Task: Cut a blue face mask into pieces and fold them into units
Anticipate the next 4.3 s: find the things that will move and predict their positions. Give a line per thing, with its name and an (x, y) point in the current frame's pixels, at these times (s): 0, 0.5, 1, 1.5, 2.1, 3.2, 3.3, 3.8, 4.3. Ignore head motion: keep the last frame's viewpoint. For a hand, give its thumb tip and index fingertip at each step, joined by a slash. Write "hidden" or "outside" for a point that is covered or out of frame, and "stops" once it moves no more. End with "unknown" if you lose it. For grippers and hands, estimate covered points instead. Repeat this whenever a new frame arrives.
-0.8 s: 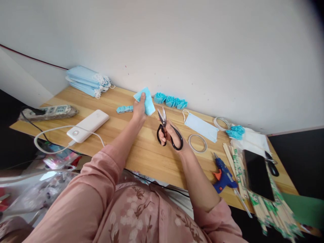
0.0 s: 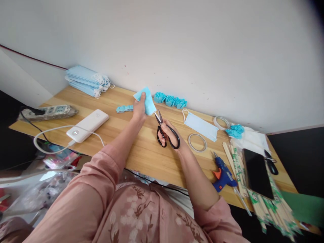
black-handled scissors: (164, 130) (166, 129) (167, 127) (168, 127) (167, 127) (169, 127) stops
folded blue mask piece: (147, 100) (152, 103) (157, 107) (158, 106) (157, 106) (159, 108) (160, 109) stops
left hand: (144, 90)/(145, 95) (150, 94)/(151, 97) (157, 96)/(157, 101) (158, 95)/(156, 103) (157, 96)/(156, 102) (160, 99)/(159, 105) (162, 100)/(160, 106) stops
right hand: (161, 123)/(157, 121) (164, 121)/(158, 118) (168, 119)/(161, 119) (168, 119)/(162, 114) (168, 119)/(163, 113) (174, 117)/(162, 113) (174, 117)/(162, 115) (173, 117)/(166, 112) (172, 117)/(166, 112)

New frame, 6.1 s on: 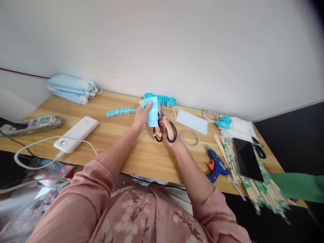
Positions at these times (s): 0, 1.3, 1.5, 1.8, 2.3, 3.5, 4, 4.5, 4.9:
black-handled scissors: (163, 125) (164, 125) (164, 125) (164, 125) (163, 125) (174, 122) (181, 118) (181, 131) (192, 131)
folded blue mask piece: (151, 111) (155, 113) (155, 112) (155, 113) (152, 112) (154, 114) (145, 106) (149, 108) (156, 116)
left hand: (153, 101)/(151, 107) (157, 103)/(154, 110) (157, 103)/(154, 111) (157, 103)/(154, 110) (154, 102)/(152, 109) (155, 104)/(153, 109) (143, 96)/(144, 101) (149, 98)/(148, 103) (162, 107)/(159, 108)
right hand: (165, 114)/(155, 111) (165, 114)/(158, 109) (164, 114)/(158, 109) (164, 114)/(158, 110) (166, 115)/(156, 111) (179, 111)/(169, 105) (175, 112)/(175, 109) (182, 127)/(182, 122) (166, 105)/(164, 104)

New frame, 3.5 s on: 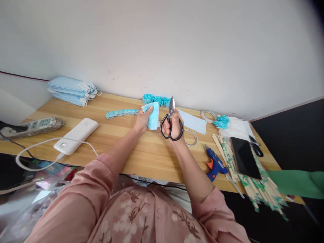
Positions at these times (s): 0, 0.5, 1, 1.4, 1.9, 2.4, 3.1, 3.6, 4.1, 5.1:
black-handled scissors: (172, 122) (179, 118) (180, 130) (190, 131) stops
folded blue mask piece: (152, 115) (144, 107) (148, 108) (155, 116) (163, 112) (169, 104) (151, 116) (155, 118) stops
flat blue mask piece: hidden hidden hidden hidden (150, 115) (139, 128) (140, 140) stops
left hand: (154, 105)/(152, 109) (142, 97)/(143, 101) (147, 98)/(147, 103) (160, 108)/(157, 109) (154, 102)/(153, 109) (150, 107)/(154, 116) (152, 109)/(155, 109) (155, 114)/(159, 115) (151, 107)/(162, 116) (155, 113)/(154, 115)
right hand: (176, 111)/(167, 105) (174, 112)/(173, 110) (180, 127)/(180, 121) (164, 106)/(163, 105) (176, 108)/(174, 113) (175, 108)/(174, 110) (159, 117)/(158, 119) (162, 113)/(162, 117) (163, 114)/(164, 118) (163, 114)/(161, 113)

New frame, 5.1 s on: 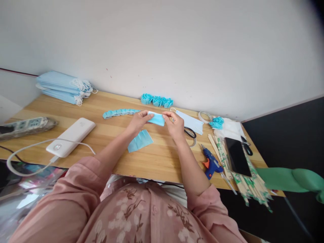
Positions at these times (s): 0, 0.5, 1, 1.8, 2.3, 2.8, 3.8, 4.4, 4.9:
left hand: (156, 114)/(154, 117) (155, 114)/(151, 118) (151, 110)/(153, 111) (154, 128)/(151, 128) (160, 122)/(155, 123) (157, 118)/(154, 112) (153, 112)/(151, 114) (155, 113)/(153, 118) (158, 115)/(156, 119)
right hand: (164, 115)/(161, 114) (162, 116)/(160, 113) (167, 114)/(165, 117) (164, 116)/(163, 120) (165, 115)/(165, 119) (165, 114)/(164, 118) (166, 113)/(164, 116) (155, 119)/(153, 117) (158, 117)/(157, 117)

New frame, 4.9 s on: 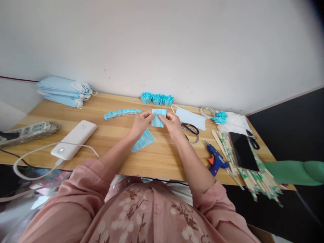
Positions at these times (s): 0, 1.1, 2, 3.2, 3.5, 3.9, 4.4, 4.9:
black-handled scissors: (187, 128) (187, 128) (187, 128) (187, 128) (187, 128) (187, 128) (180, 132) (174, 125)
folded blue mask piece: (158, 117) (159, 118) (155, 113) (155, 115) (153, 113) (155, 114) (148, 111) (144, 108)
left hand: (158, 113)/(156, 117) (156, 113)/(156, 112) (152, 111)/(150, 114) (152, 113)/(151, 117) (154, 112)/(151, 115) (157, 114)/(156, 113) (149, 111)/(147, 109) (145, 108)/(144, 107)
right hand: (158, 115)/(157, 115) (159, 116)/(161, 119) (171, 108)/(168, 109) (160, 115)/(161, 111) (155, 117)/(157, 115) (160, 114)/(161, 117) (181, 129)/(182, 125) (172, 121)/(173, 111)

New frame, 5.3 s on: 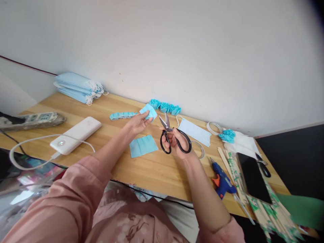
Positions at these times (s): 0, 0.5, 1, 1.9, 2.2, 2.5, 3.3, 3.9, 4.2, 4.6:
folded blue mask piece: (149, 112) (150, 114) (154, 116) (153, 114) (154, 116) (154, 115) (153, 115) (155, 118) stops
left hand: (149, 112)/(148, 111) (151, 113)/(150, 112) (156, 115)/(155, 115) (154, 113)/(154, 113) (156, 115)/(156, 116) (157, 115)/(156, 115) (156, 113)/(155, 114) (160, 118)/(160, 117) stops
right hand: (174, 128)/(161, 129) (169, 129)/(158, 130) (172, 128)/(160, 129) (174, 126)/(161, 131) (176, 125)/(161, 130) (176, 126)/(161, 130) (172, 126)/(159, 131) (173, 129)/(158, 129) (174, 127)/(162, 122) (175, 127)/(163, 121)

